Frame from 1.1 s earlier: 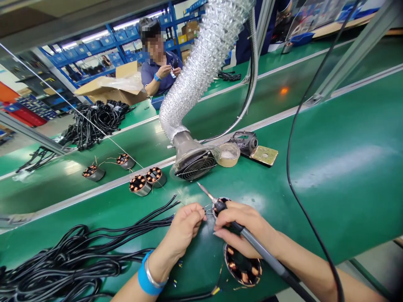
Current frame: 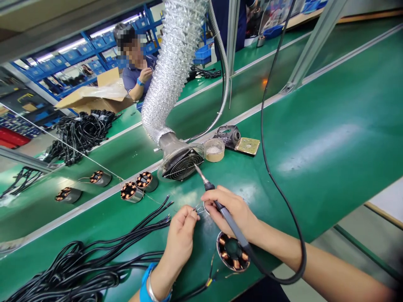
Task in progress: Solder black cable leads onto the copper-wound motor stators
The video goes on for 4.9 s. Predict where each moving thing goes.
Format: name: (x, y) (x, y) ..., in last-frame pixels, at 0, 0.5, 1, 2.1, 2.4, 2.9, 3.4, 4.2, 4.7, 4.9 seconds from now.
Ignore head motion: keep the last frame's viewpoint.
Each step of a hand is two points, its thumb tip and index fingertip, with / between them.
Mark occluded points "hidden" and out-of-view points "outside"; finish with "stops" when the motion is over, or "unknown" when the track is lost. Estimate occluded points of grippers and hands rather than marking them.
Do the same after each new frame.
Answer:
soldering iron: (227, 215) (232, 218) (272, 227) (268, 250) (268, 249) (264, 249) (271, 249) (267, 247) stops
black power cable: (91, 277) (88, 282) (89, 283) (88, 284) stops
left hand: (196, 209)/(195, 220) (198, 211)/(198, 224) (197, 214)/(198, 226) stops
right hand: (211, 205)/(202, 202) (216, 212)/(206, 204) (246, 221)/(237, 216) (245, 240)/(230, 235) (246, 239)/(230, 233) (244, 242)/(230, 237) (251, 243)/(234, 235) (247, 241)/(232, 234) (246, 239)/(230, 232) (248, 236)/(232, 230)

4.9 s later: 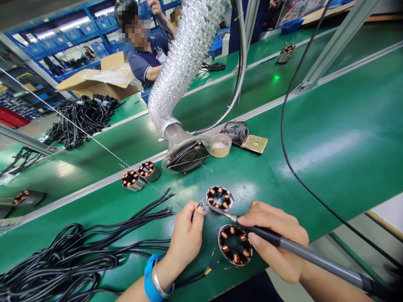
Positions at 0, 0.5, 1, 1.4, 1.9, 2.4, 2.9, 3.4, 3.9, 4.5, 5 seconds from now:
soldering iron: (278, 241) (286, 188) (270, 170) (229, 212) (234, 207) (235, 209) (233, 209) (232, 204) (227, 206) (231, 203) (231, 202)
black power cable: (88, 265) (89, 267) (87, 266) (90, 262) (90, 252) (89, 257) (86, 262) (87, 263) (94, 253) (133, 235) (132, 234)
left hand: (200, 206)/(202, 219) (201, 207)/(203, 219) (200, 206)/(202, 218) (199, 204)/(200, 216) (203, 205)/(200, 212) (199, 201)/(195, 208) (203, 201)/(200, 208) (205, 204)/(202, 208) (203, 200)/(202, 211) (203, 202)/(196, 208) (204, 200)/(200, 210)
right hand: (255, 231)/(241, 224) (261, 181)/(256, 174) (251, 161)/(249, 149) (216, 207)/(211, 208) (216, 203)/(214, 202) (217, 206)/(213, 202) (217, 207)/(212, 204) (214, 202)/(210, 199) (214, 198)/(209, 204) (219, 198)/(214, 202) (219, 197)/(213, 201)

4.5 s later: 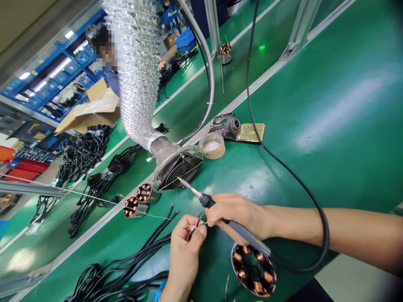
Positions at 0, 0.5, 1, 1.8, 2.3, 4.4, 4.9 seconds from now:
black power cable: (129, 289) (131, 290) (128, 284) (102, 299) outside outside hidden
left hand: (203, 224)/(201, 230) (205, 221)/(205, 231) (202, 222)/(202, 231) (196, 221)/(199, 231) (198, 219)/(204, 229) outside outside
right hand: (218, 219)/(212, 228) (218, 219)/(211, 227) (217, 218)/(212, 227) (215, 218)/(210, 224) (214, 220)/(205, 222) unknown

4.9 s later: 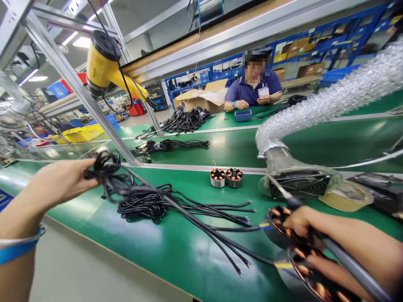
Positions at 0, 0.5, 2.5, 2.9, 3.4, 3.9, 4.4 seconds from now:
soldering iron: hidden (236, 144) (376, 222) (381, 253) (401, 263) outside (394, 287)
copper-wound motor stator: hidden (221, 145) (248, 133) stops
copper-wound motor stator: hidden (224, 159) (234, 137) stops
copper-wound motor stator: (218, 178) (218, 178) (218, 178) (218, 178) (217, 180) (225, 178) (285, 222)
copper-wound motor stator: (234, 178) (234, 178) (234, 178) (234, 178) (229, 182) (237, 190) (313, 255)
black power cable: (112, 172) (84, 112) (219, 135) stops
black power cable: (120, 186) (99, 125) (222, 133) stops
thin solder wire: hidden hidden (205, 120) (232, 151) stops
left hand: (100, 179)/(96, 173) (110, 132)/(95, 128) (210, 156)/(210, 159) (228, 167)/(220, 170) (227, 174)/(216, 172) (235, 188)/(227, 183) (312, 241)/(289, 234)

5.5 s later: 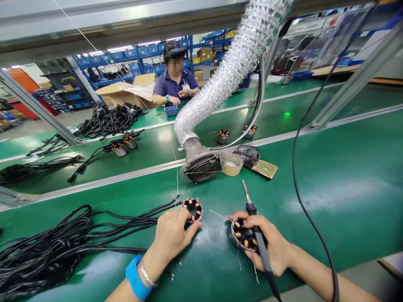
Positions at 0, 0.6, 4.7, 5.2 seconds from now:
soldering iron: (258, 237) (234, 239) hidden (251, 203)
copper-wound motor stator: (246, 233) (219, 235) hidden (219, 231)
left hand: (196, 223)/(190, 219) (206, 235)/(197, 241) unknown
right hand: (251, 251)/(245, 228) (222, 251)/(221, 228) unknown

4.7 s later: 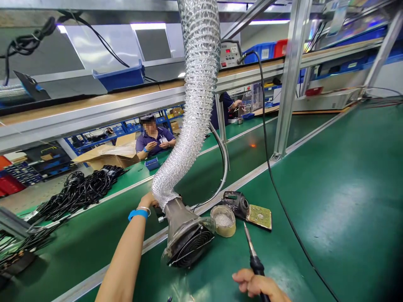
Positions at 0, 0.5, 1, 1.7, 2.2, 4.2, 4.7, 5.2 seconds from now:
soldering iron: hidden outside outside outside (209, 245) hidden outside outside
copper-wound motor stator: hidden hidden (149, 213) (109, 289) (109, 300) stops
copper-wound motor stator: hidden hidden (160, 213) (135, 294) (139, 295) stops
thin solder wire: hidden hidden hidden hidden (145, 227) outside stops

